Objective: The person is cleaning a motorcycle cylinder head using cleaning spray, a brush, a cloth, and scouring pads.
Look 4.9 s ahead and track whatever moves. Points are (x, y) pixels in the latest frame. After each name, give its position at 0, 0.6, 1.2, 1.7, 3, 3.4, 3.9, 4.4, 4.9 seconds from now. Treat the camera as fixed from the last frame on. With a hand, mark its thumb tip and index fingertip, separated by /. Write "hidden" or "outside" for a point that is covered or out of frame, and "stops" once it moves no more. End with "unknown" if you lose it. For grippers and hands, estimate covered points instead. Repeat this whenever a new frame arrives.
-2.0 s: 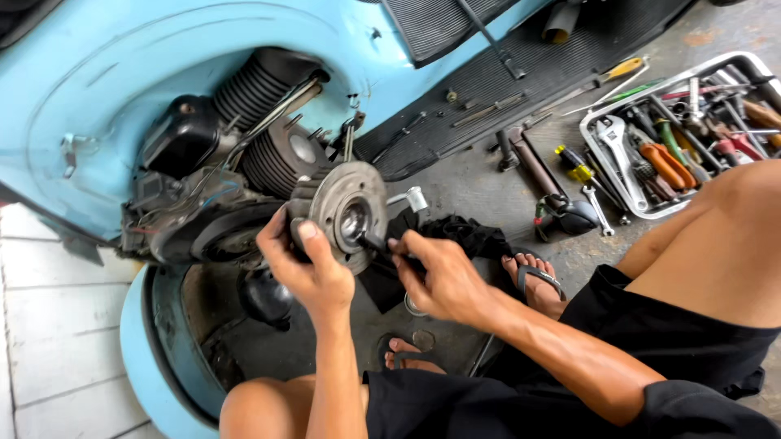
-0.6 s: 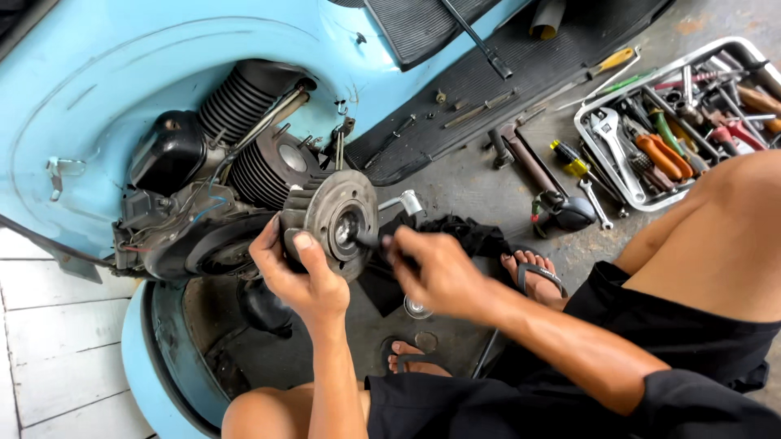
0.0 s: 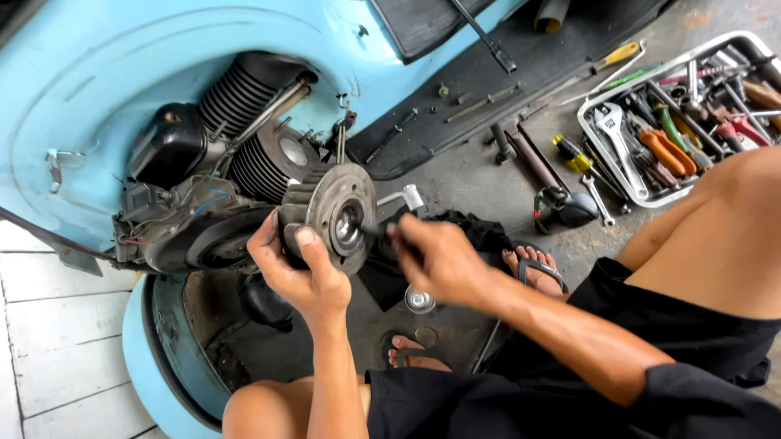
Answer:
finned metal cylinder head: (333, 221) (333, 223) (330, 225) (302, 256) (331, 245) (345, 246) stops
small black-handled brush: (381, 235) (379, 229) (377, 227) (450, 233) (467, 240) stops
aerosol cleaning spray can: (420, 299) (420, 299) (420, 299) (420, 299) (401, 270) (397, 277) (396, 267) (391, 274) (390, 262)
left hand: (306, 232)/(282, 220) (291, 239)/(277, 221) (295, 235)/(287, 224) (256, 264)/(254, 258) (301, 239)/(287, 239) (318, 236)/(305, 237) (321, 238)/(309, 240) stops
right hand: (395, 249)/(401, 249) (398, 248)/(402, 250) (395, 245)/(397, 245) (451, 247)/(446, 234) (397, 293)/(380, 246) (391, 297)/(375, 261) (389, 285)/(375, 244) (385, 292)/(369, 256) (384, 283)/(369, 241)

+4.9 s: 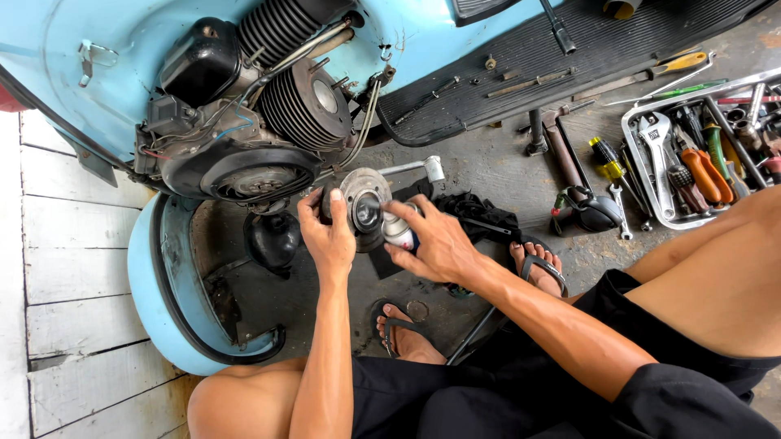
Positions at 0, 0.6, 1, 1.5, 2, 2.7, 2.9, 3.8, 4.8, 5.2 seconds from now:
finned metal cylinder head: (361, 209) (356, 206) (360, 207) (350, 204) (343, 202) (337, 195) (333, 198) (341, 188) (334, 167) (323, 163)
aerosol cleaning spray can: (400, 229) (410, 237) (398, 235) (410, 270) stops
black wiping cloth: (482, 217) (482, 217) (482, 217) (482, 217) (482, 217) (482, 217) (455, 223) (442, 154) (319, 222) (273, 226)
left hand: (336, 192)/(325, 194) (326, 192)/(319, 195) (327, 192)/(322, 195) (316, 193)/(309, 194) (308, 193)/(302, 192) (303, 188)/(295, 187) (299, 191)/(291, 190) (290, 184)/(297, 179) (256, 181)/(274, 155) (248, 193)/(304, 137)
right hand: (390, 249)/(383, 205) (401, 255)/(396, 214) (388, 253)/(382, 210) (405, 290)/(398, 244) (420, 300)/(407, 261) (463, 243)/(453, 237) (455, 224)/(455, 216) (474, 61)/(475, 65) (336, 185)/(363, 63) (321, 164)/(310, 115)

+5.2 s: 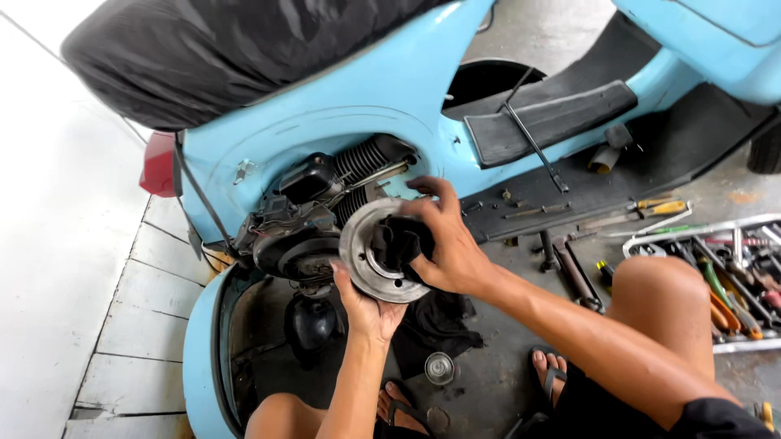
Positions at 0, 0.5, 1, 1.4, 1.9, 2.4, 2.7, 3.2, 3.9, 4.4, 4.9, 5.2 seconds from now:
finned metal cylinder head: (386, 249) (402, 255) (406, 255) (398, 257) (392, 257) (390, 250) (388, 257) (387, 277) (392, 263) (396, 258) (403, 263) (393, 264)
black wiping cloth: (405, 243) (415, 247) (407, 248) (407, 256) (410, 253) (424, 288) (457, 265) (470, 242) (405, 261) (437, 292) (401, 249) (411, 277)
left hand: (334, 262)/(372, 231) (350, 267)/(376, 235) (366, 265)/(386, 240) (364, 264)/(378, 240) (359, 273)/(367, 241) (377, 267)/(353, 223) (346, 263)/(365, 234) (341, 280)/(364, 251) (352, 270)/(368, 234) (364, 270)/(378, 237) (356, 269)/(383, 246) (348, 265)/(365, 248)
right hand: (399, 239)/(394, 212) (421, 234)/(421, 225) (418, 251)/(408, 248) (417, 260)/(405, 257) (409, 265)/(396, 246) (417, 267)/(405, 264) (458, 232)/(459, 242) (475, 225)/(462, 226) (416, 270)/(401, 268) (433, 252)/(423, 240) (409, 270)/(391, 259) (428, 278)/(408, 280)

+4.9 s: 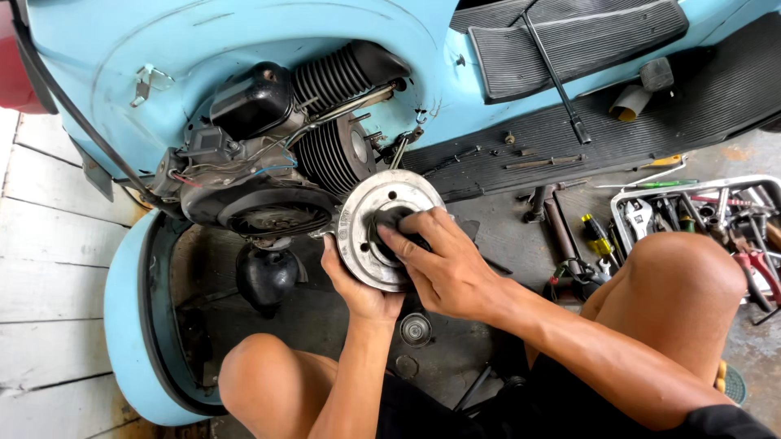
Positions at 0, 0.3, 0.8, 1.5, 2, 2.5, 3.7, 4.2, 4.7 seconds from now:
finned metal cylinder head: (389, 229) (378, 236) (384, 244) (376, 238) (386, 249) (384, 246) (396, 253) (391, 258) (398, 255)
black wiping cloth: (398, 229) (411, 267) (437, 210) (413, 262) (398, 257) (393, 254) (400, 257) (405, 265) (410, 258)
left hand: (326, 238)/(362, 205) (317, 236)/(340, 212) (326, 242)/(354, 217) (312, 242)/(336, 221) (316, 250)/(347, 227) (311, 252)/(341, 222) (315, 258)/(359, 245) (307, 263)/(344, 240) (315, 267)/(347, 234)
right hand: (405, 252)/(379, 236) (430, 264)/(402, 264) (456, 223)/(425, 215) (421, 259)/(405, 250) (410, 285)/(399, 280) (409, 285)/(386, 283) (404, 293)/(381, 291) (414, 305)/(390, 302) (416, 300)/(392, 294)

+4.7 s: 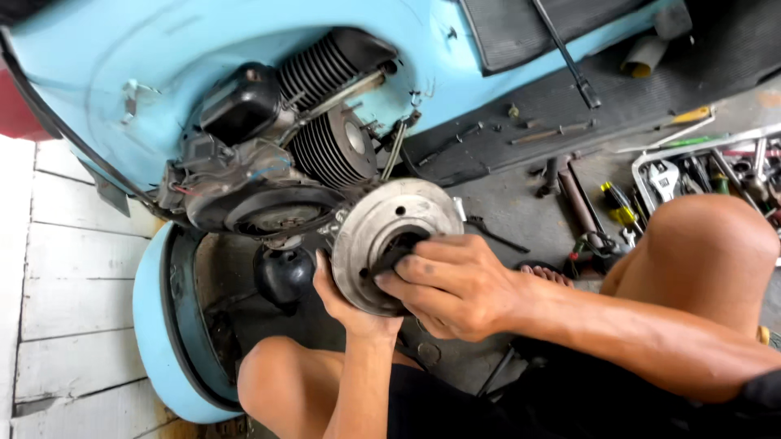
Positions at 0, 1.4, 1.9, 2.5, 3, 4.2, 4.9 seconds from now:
finned metal cylinder head: (395, 245) (375, 227) (363, 226) (362, 240) (372, 237) (371, 242) (366, 236)
black wiping cloth: (398, 250) (394, 235) (456, 227) (465, 206) (457, 217) (389, 249) (415, 257)
left hand: (311, 264)/(341, 228) (323, 236)/(347, 207) (293, 237)/(318, 202) (315, 240)/(328, 215) (319, 244)/(332, 221) (304, 278)/(329, 230) (329, 256)/(331, 209)
right hand: (404, 293)/(384, 288) (405, 256)/(392, 242) (463, 186)/(436, 175) (475, 171)/(453, 160) (468, 181)/(440, 163) (386, 258)/(384, 252) (408, 237)/(408, 233)

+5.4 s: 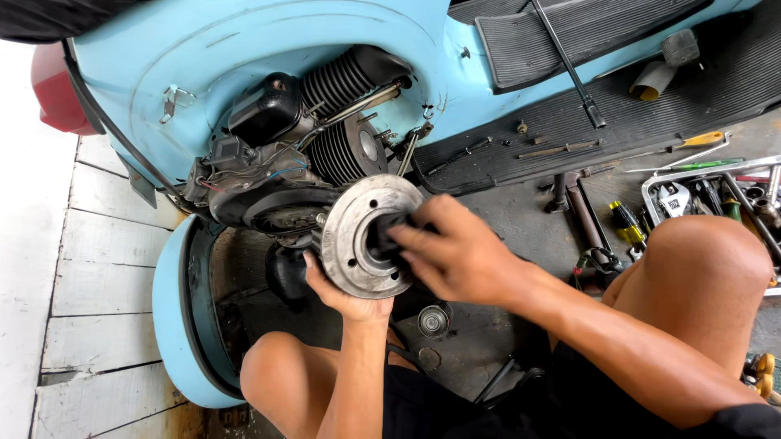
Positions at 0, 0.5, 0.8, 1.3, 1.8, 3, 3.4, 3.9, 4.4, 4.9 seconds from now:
finned metal cylinder head: (372, 237) (380, 240) (373, 234) (368, 232) (360, 226) (365, 229) (371, 230) (371, 237) (368, 236) (360, 249)
black wiping cloth: (398, 238) (398, 246) (434, 254) (398, 252) (406, 236) (392, 236) (386, 233) (373, 263) (388, 238) (388, 252)
left hand: (308, 256)/(331, 217) (317, 253)/(332, 217) (319, 252)/(334, 216) (324, 238)/(340, 204) (299, 238)/(318, 203) (316, 244)/(330, 216) (319, 245)/(336, 211) (331, 243)/(352, 206) (324, 257)/(338, 211) (293, 262)/(314, 228)
right hand: (404, 250)/(393, 229) (397, 271)/(394, 264) (435, 216)/(413, 220) (397, 253)/(381, 255) (414, 234)/(384, 211) (414, 249)/(389, 225) (416, 246)/(382, 220) (402, 289)/(364, 266) (406, 255)/(387, 241) (408, 269)/(384, 253)

